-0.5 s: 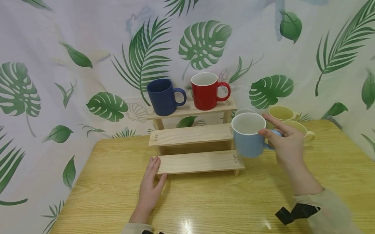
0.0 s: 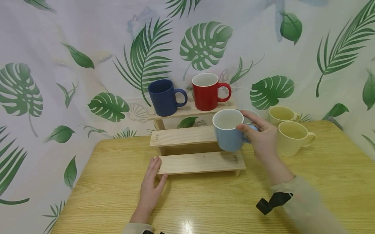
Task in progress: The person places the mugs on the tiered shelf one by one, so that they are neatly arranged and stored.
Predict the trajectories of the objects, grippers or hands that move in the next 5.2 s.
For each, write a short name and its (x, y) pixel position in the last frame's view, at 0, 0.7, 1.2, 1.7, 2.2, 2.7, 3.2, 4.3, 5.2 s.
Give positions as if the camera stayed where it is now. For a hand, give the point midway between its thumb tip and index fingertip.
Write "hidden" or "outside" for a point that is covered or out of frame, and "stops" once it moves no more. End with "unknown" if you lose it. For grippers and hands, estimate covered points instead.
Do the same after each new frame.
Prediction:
light blue mug: (229, 130) (196, 127) (178, 128) (166, 129) stops
right hand: (241, 118) (210, 114) (192, 116) (181, 117) (180, 116) (180, 116) (197, 122) (247, 119) (292, 122)

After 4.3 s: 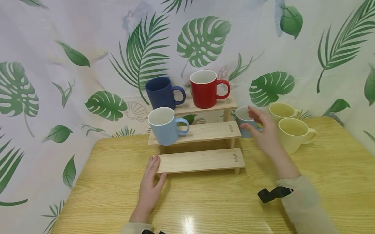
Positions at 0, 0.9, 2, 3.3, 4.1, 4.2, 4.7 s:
yellow mug: (291, 135) (291, 135) (290, 137) (287, 136) (262, 126) (258, 126) (235, 126)
right hand: (246, 117) (293, 119) (295, 130) (297, 127) (276, 116) (272, 116) (248, 113)

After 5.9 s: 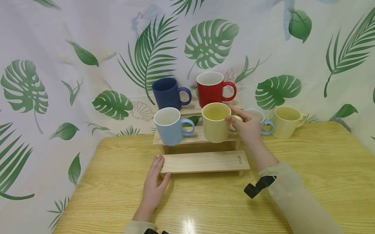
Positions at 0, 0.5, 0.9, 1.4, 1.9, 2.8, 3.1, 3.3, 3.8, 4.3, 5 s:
light blue mug: (256, 118) (256, 118) (256, 118) (256, 118) (256, 118) (253, 124) (252, 126) (252, 126) (251, 126) (253, 129) (263, 141)
right hand: (230, 109) (229, 110) (230, 111) (237, 111) (258, 116) (259, 120) (260, 121) (260, 120) (256, 120) (259, 123) (271, 131)

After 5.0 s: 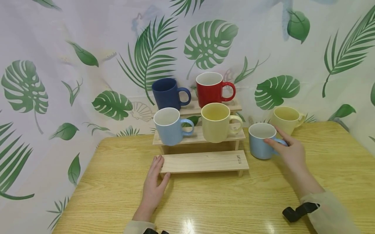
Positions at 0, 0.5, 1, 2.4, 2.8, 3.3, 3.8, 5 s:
light blue mug: (262, 141) (271, 143) (267, 151) (178, 158) (174, 156) (170, 157) stops
right hand: (270, 131) (281, 133) (279, 140) (194, 146) (190, 145) (186, 146) (186, 146) (204, 153)

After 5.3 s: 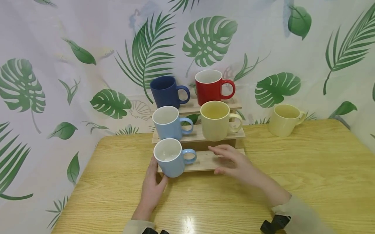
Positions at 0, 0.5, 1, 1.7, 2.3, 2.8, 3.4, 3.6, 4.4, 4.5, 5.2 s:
yellow mug: (284, 120) (284, 120) (284, 120) (284, 120) (284, 120) (284, 120) (281, 123) (280, 123) (275, 131) (275, 133) (271, 139)
right hand: (215, 156) (241, 156) (273, 133) (294, 116) (294, 110) (292, 111) (285, 114) (285, 115) (280, 123) (279, 124) (277, 130)

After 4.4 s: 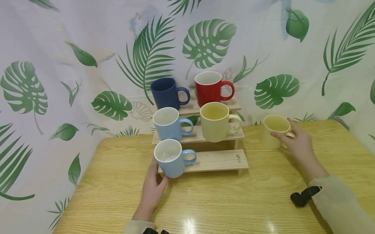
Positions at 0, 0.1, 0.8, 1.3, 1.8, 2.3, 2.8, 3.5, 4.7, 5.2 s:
yellow mug: (274, 132) (274, 133) (270, 140) (269, 144) (269, 142) (266, 142) (246, 151) (224, 156) (218, 155) (218, 155)
right hand: (279, 124) (278, 125) (276, 131) (276, 134) (277, 133) (276, 132) (257, 139) (235, 143) (229, 142) (229, 142)

